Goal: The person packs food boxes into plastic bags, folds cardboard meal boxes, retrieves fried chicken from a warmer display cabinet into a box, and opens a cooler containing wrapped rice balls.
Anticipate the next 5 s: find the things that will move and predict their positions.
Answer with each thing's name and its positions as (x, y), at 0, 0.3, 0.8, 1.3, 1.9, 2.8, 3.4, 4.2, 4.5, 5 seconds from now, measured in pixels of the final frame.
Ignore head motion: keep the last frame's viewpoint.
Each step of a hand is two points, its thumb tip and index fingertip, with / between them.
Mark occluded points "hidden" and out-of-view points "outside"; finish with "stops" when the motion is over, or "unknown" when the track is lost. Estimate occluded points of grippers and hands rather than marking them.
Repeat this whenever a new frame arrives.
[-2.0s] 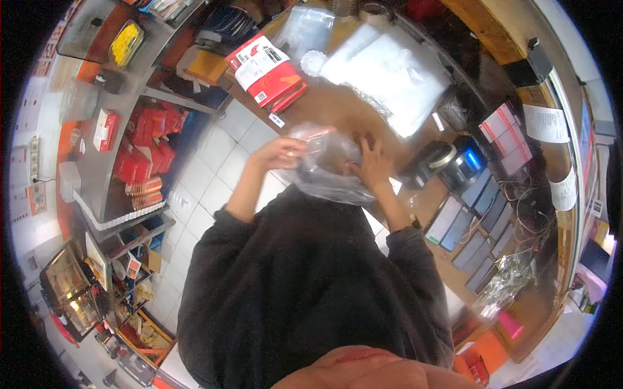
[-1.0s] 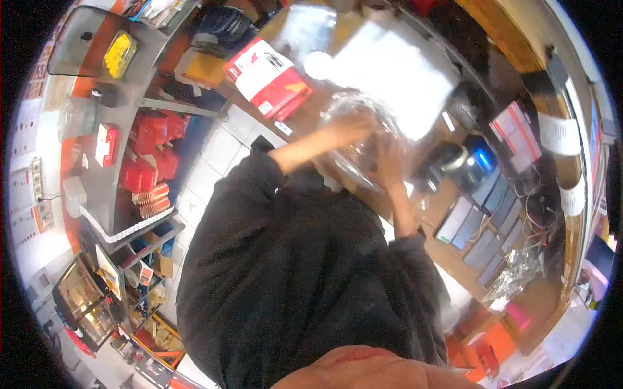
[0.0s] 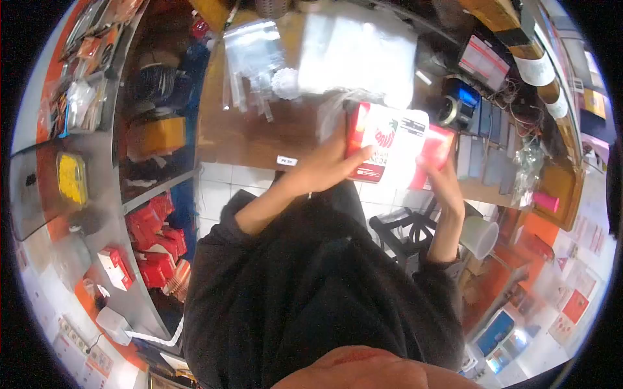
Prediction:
stack of red and white meal boxes: (399, 146) (381, 142) stops
clear plastic bag: (339, 115) (339, 115) (339, 115) (339, 115) (339, 115) (370, 126) (365, 128) (365, 125) (371, 121) (378, 131)
thin clear plastic glove: hidden hidden (383, 38) (386, 35) (437, 55) (417, 93) hidden hidden hidden hidden
left hand: (370, 150)/(358, 115) (358, 132)/(341, 128) (374, 24)/(374, 27) (379, 16)/(378, 12) (393, 54)/(400, 48) (369, 106)/(371, 95) (352, 96)/(343, 99) (344, 99)/(339, 103) (349, 99)/(345, 101) (360, 117)/(351, 107)
right hand: (419, 157)/(417, 145) (415, 135)/(424, 125) (391, 32)/(394, 34) (395, 37)/(397, 37) (453, 59)/(450, 60) (433, 88)/(422, 91) (475, 75)/(477, 71) (477, 74)/(479, 73) (482, 80)/(483, 77) (418, 139)/(414, 137)

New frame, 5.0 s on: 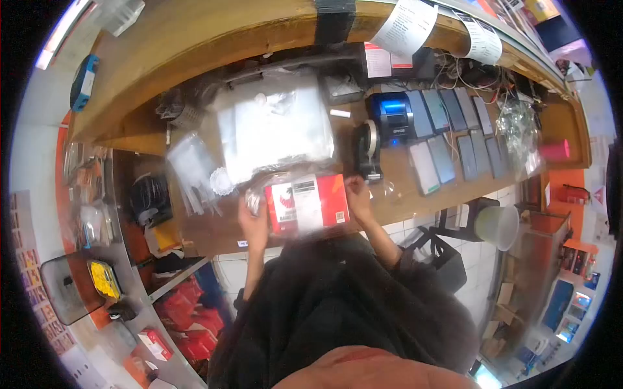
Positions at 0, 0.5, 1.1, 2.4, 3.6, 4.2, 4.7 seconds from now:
clear plastic bag: (300, 194) (291, 206) (290, 204) (266, 240) (302, 215) (298, 226) (302, 220)
left hand: (262, 198)/(256, 191) (265, 205)/(250, 197) (313, 193)/(302, 172) (226, 227)/(234, 223) (290, 218)/(293, 204) (287, 249)/(281, 222) (318, 212)/(317, 192)
right hand: (345, 183)/(344, 181) (333, 184)/(334, 187) (330, 178)/(338, 173) (320, 222)/(321, 219) (321, 217)/(309, 192) (287, 245)/(280, 228) (324, 96)/(323, 96)

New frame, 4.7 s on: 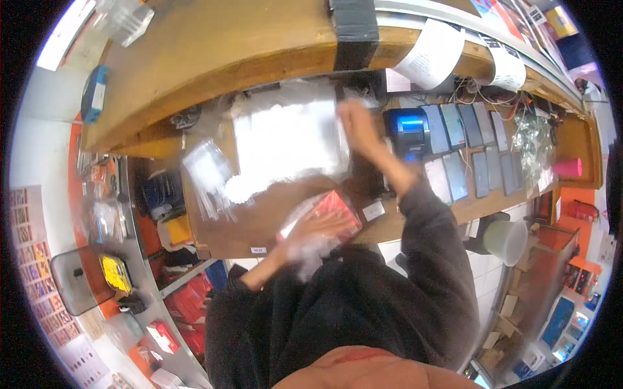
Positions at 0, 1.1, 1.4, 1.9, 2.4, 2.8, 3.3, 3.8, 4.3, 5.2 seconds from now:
stack of red and white meal boxes: (321, 222) (283, 229) (286, 218) (286, 216) (287, 220) (285, 222) (285, 216) (285, 218) (283, 218) (287, 223)
clear plastic bag: (314, 235) (271, 230) (275, 216) (277, 215) (280, 223) (288, 226) (273, 225) (272, 225) (269, 223) (283, 229)
left hand: (330, 229)/(331, 210) (263, 216)/(272, 214) (285, 208)/(289, 211) (281, 208)/(290, 210) (282, 206)/(290, 202) (296, 214)/(295, 214) (265, 216)/(274, 214) (276, 219)/(275, 218) (274, 217)/(275, 214) (288, 229)/(285, 216)
right hand: (341, 114)/(341, 114) (349, 93)/(351, 86) (349, 92)/(349, 87) (359, 87)/(358, 82) (293, 213)/(290, 211) (306, 266)/(306, 264) (283, 227)/(277, 228) (299, 227)/(300, 225) (287, 220)/(289, 216) (294, 201)/(296, 198)

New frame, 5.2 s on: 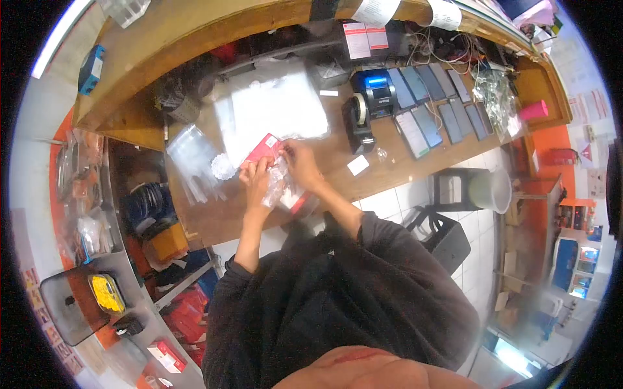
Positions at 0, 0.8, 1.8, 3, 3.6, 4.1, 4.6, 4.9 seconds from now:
stack of red and white meal boxes: (278, 175) (285, 172) (285, 172) (283, 175) outside outside stops
clear plastic bag: (276, 179) (281, 180) (281, 180) (276, 178) outside outside stops
printed paper receipt: (376, 10) (378, 102) (360, 189) (300, 192) outside hidden hidden hidden
left hand: (281, 180)/(277, 167) (375, 117)/(369, 115) (355, 169)/(351, 172) (270, 201)/(273, 185) outside (314, 107)/(316, 99) (250, 160)/(252, 154) (280, 137)/(278, 126)
right hand: (283, 150)/(285, 148) (380, 127)/(376, 125) (374, 186)/(373, 193) (305, 161)/(294, 158) outside (331, 70)/(325, 72) (270, 120)/(268, 113) (272, 115)/(275, 112)

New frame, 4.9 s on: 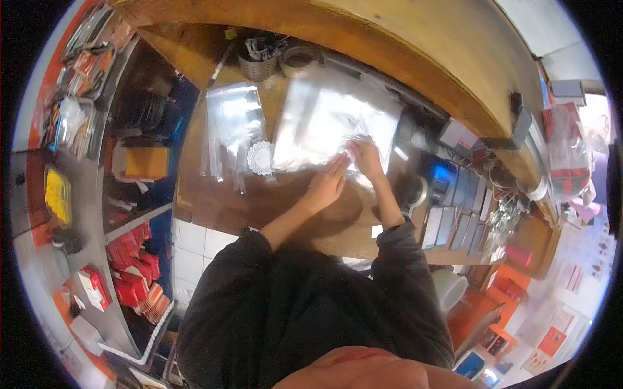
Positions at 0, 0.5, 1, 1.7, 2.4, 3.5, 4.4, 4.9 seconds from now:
clear plastic bag: (336, 146) (338, 202) (392, 255) (408, 302) (385, 284) (334, 342) (344, 318) (354, 342)
left hand: (345, 179)/(351, 166) (344, 195)/(341, 168) (342, 263)/(344, 235) (402, 308)/(405, 297) (376, 300)/(376, 288) (343, 346)/(343, 336) (335, 309)/(337, 294) (356, 344)/(358, 337)
right hand: (349, 145)/(350, 142) (417, 203)/(400, 194) (461, 246)/(448, 225) (398, 311)/(391, 293) (350, 281)/(350, 277) (331, 338)/(335, 323) (338, 328)/(336, 329) (361, 329)/(367, 318)

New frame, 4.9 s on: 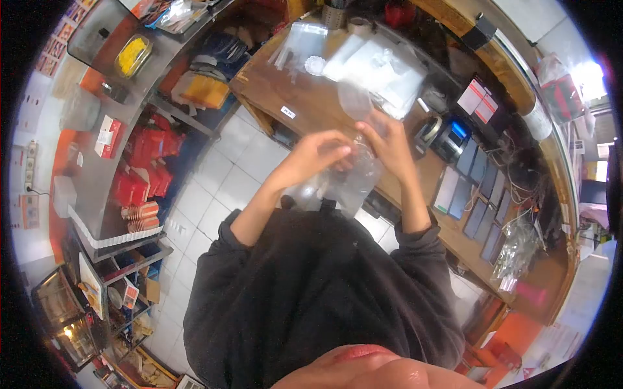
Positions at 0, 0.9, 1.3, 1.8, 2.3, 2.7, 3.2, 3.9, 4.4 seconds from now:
clear plastic bag: (346, 165) (332, 182) (327, 170) (336, 182) (324, 175) (327, 161) (321, 166) (339, 163) (343, 145)
left hand: (348, 145)/(353, 150) (339, 179)/(337, 181) (327, 150)/(341, 158) (341, 151)/(347, 151) (332, 159)/(325, 164) (330, 161)/(335, 160) (337, 165)/(322, 170) (309, 152)/(300, 148) (296, 131)/(291, 129)
right hand: (359, 125)/(368, 127) (346, 157)/(348, 157) (326, 165)/(329, 165) (353, 132)/(355, 142) (328, 173)/(344, 160) (346, 165)/(348, 160) (331, 178)/(337, 169) (387, 163)/(386, 163) (388, 166)/(398, 156)

